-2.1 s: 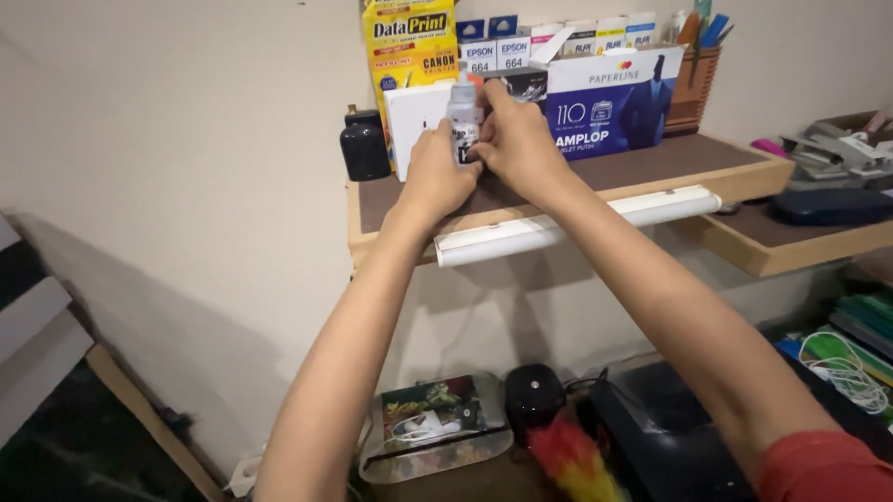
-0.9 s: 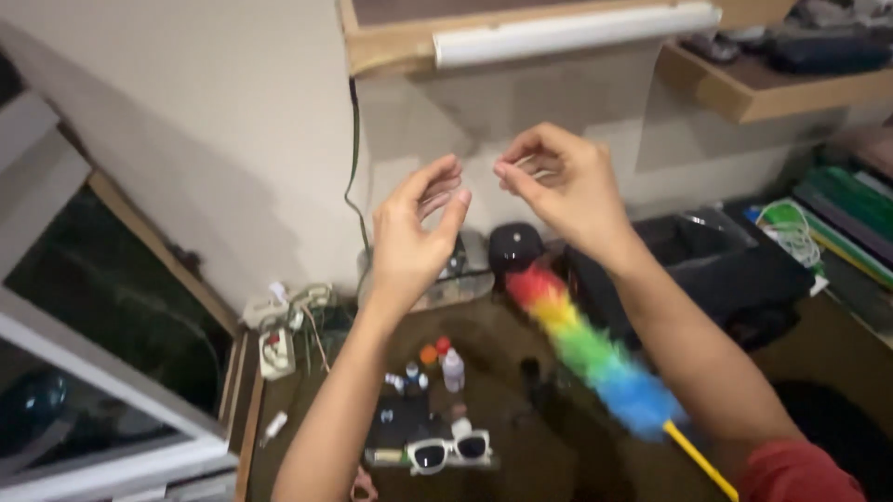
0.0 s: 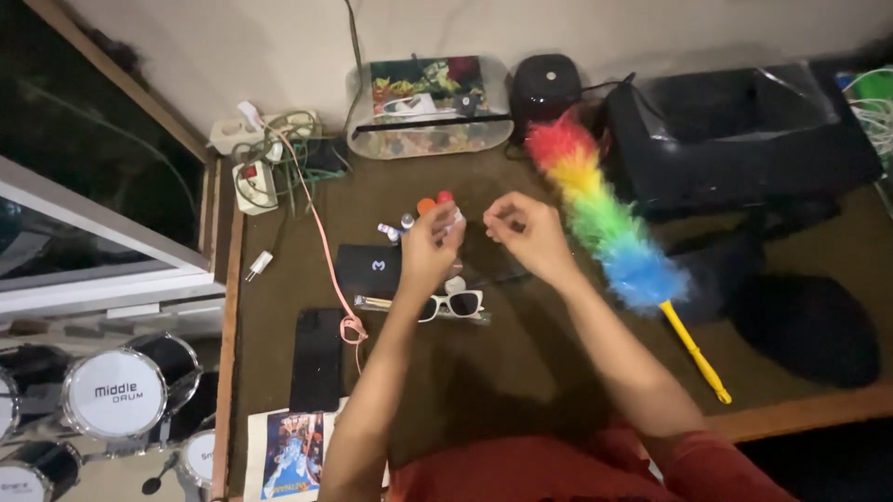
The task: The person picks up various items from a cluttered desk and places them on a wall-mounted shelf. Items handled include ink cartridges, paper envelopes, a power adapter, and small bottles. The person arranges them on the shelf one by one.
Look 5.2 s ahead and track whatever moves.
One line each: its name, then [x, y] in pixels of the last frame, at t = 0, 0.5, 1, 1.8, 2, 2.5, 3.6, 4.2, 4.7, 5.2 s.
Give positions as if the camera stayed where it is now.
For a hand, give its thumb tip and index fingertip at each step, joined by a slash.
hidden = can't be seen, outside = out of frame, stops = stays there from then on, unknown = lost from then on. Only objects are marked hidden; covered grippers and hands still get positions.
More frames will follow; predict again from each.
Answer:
magenta ink bottle labelled M: [455, 226] [455, 226] [463, 239] [499, 246] [521, 236] [597, 132] outside outside outside outside
left hand: [464, 223]/[454, 204] [460, 211]/[454, 198] [464, 218]/[463, 221] [498, 206]/[500, 201] [514, 219]/[504, 191] [588, 201]/[561, 129] outside outside outside outside
right hand: [487, 221]/[490, 214] [468, 242]/[469, 225] [461, 257]/[466, 227] [483, 269]/[486, 232] [501, 250]/[505, 216] [591, 160]/[603, 74] unknown

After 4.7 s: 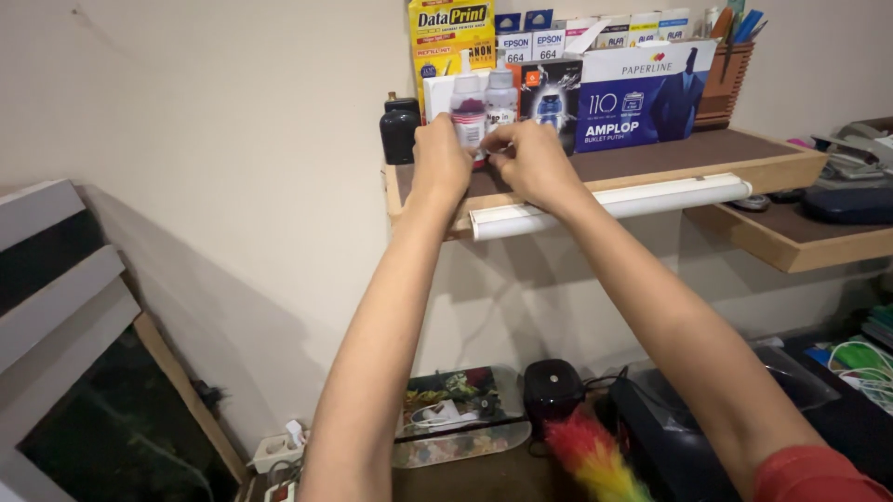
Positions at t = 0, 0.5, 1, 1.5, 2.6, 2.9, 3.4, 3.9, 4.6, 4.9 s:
left hand: [471, 155]/[453, 134] [482, 151]/[442, 137] [480, 147]/[443, 136] [480, 142]/[445, 131] [482, 142]/[450, 115] [500, 184]/[490, 166] [479, 400]/[478, 391] outside outside outside
right hand: [493, 159]/[483, 147] [495, 158]/[486, 149] [500, 156]/[490, 147] [505, 155]/[504, 141] [502, 158]/[507, 147] [517, 180]/[517, 166] [533, 370]/[531, 348] outside/[527, 498] outside outside

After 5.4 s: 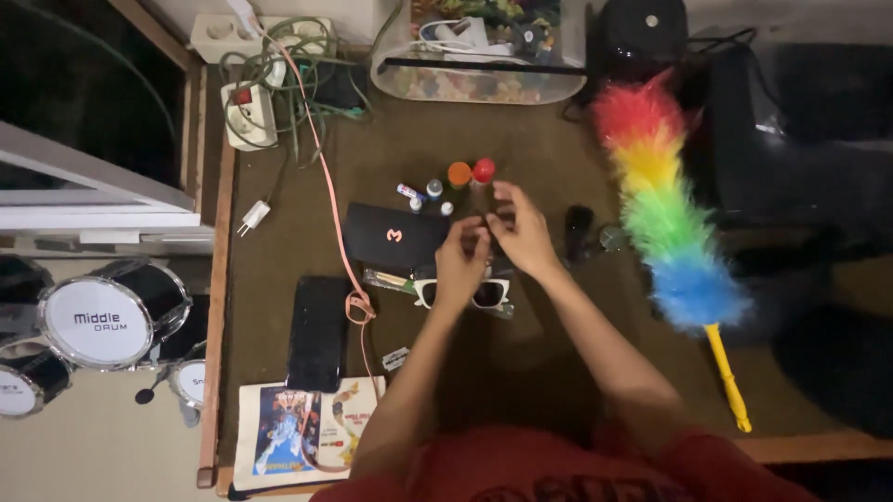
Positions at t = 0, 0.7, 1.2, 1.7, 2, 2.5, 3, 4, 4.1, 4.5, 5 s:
clear bottle with red cap: [481, 177] [487, 195] [501, 218] [516, 292] [530, 375] [872, 430] hidden hidden hidden hidden hidden
left hand: [487, 235]/[482, 220] [482, 226]/[479, 214] [493, 246]/[483, 219] [489, 311]/[501, 277] [501, 366]/[499, 310] [667, 314]/[721, 205] unknown
right hand: [491, 219]/[496, 186] [480, 202]/[487, 177] [492, 229]/[505, 187] [519, 322]/[548, 251] [517, 413]/[570, 355] unknown

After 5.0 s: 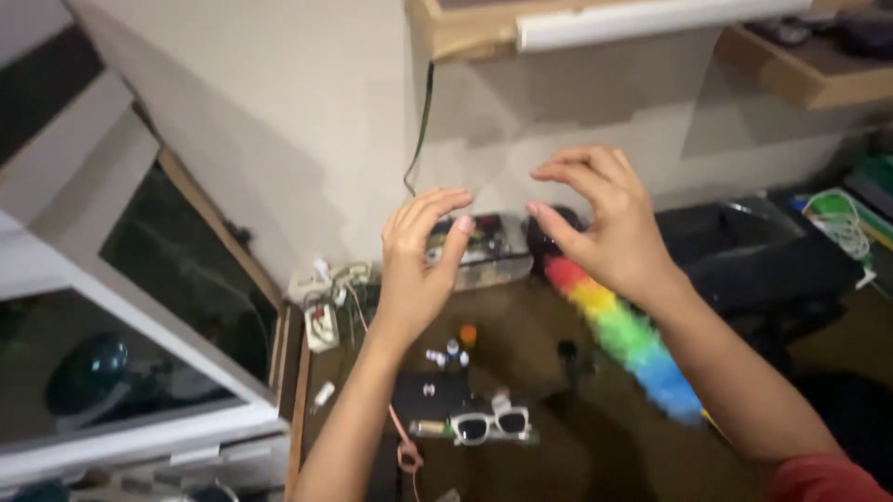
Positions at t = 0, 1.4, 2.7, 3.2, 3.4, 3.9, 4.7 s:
small blue dropper bottle with white cap: [463, 361] [463, 361] [485, 355] [491, 342] [494, 334] [503, 360] [503, 259]
small black dropper bottle with white cap: [441, 363] [441, 363] [458, 359] [460, 340] [462, 331] [476, 385] hidden
left hand: [467, 224]/[474, 201] [448, 370]/[439, 358] [466, 360]/[462, 355] [468, 344]/[464, 336] [471, 335]/[466, 321] [482, 387]/[481, 374] [504, 275]/[498, 249]
right hand: [534, 206]/[534, 178] [485, 367]/[475, 354] [484, 357]/[485, 349] [491, 344]/[493, 326] [494, 334]/[498, 314] [509, 360]/[505, 340] [512, 266]/[508, 241]

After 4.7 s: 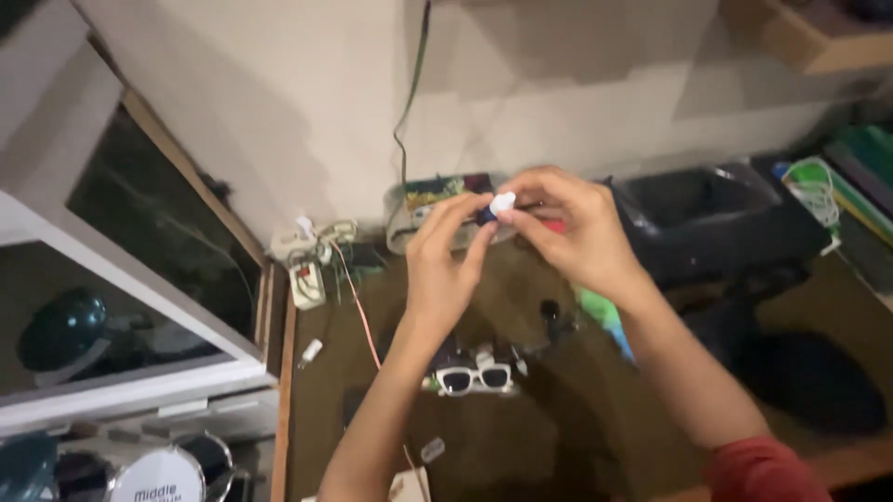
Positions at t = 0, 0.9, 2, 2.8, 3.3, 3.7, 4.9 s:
small blue dropper bottle with white cap: [495, 208] outside outside stops
small black dropper bottle with white cap: hidden hidden hidden [529, 348] [529, 348] [524, 351] [496, 197]
left hand: [495, 225]/[490, 198] outside outside [478, 238]/[490, 222] [466, 312]/[469, 310] [485, 334]/[484, 331] [491, 216]/[486, 196]
right hand: [503, 216]/[501, 190] outside outside [546, 229]/[544, 214] [526, 336]/[524, 324] [527, 362]/[530, 352] [503, 204]/[503, 185]

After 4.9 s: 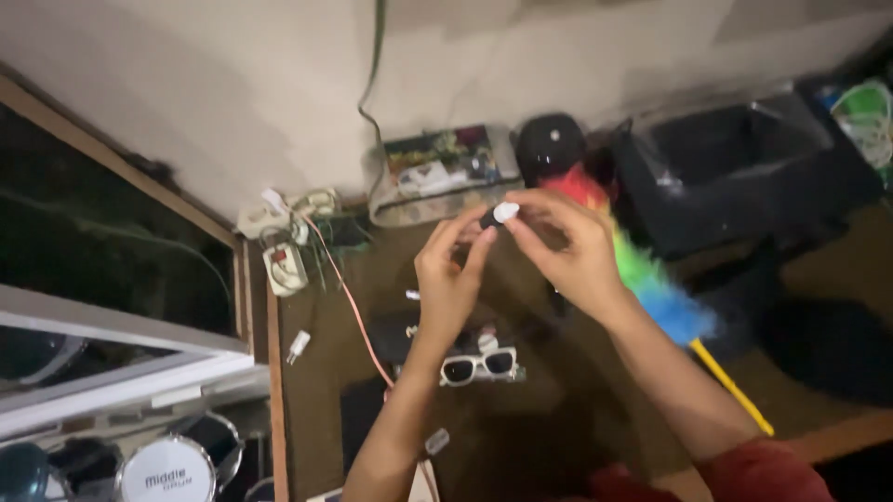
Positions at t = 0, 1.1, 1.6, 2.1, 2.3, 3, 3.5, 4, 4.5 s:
small black dropper bottle with white cap: [498, 215] outside outside outside outside hidden hidden hidden hidden
left hand: [492, 232]/[485, 206] outside outside outside outside [420, 232]/[419, 217] [438, 292]/[434, 284] [462, 276]/[442, 254] [470, 261]/[449, 250]
right hand: [508, 224]/[508, 202] outside outside outside outside [480, 219]/[477, 216] [484, 297]/[478, 285] [464, 278]/[463, 246] [464, 273]/[465, 230]

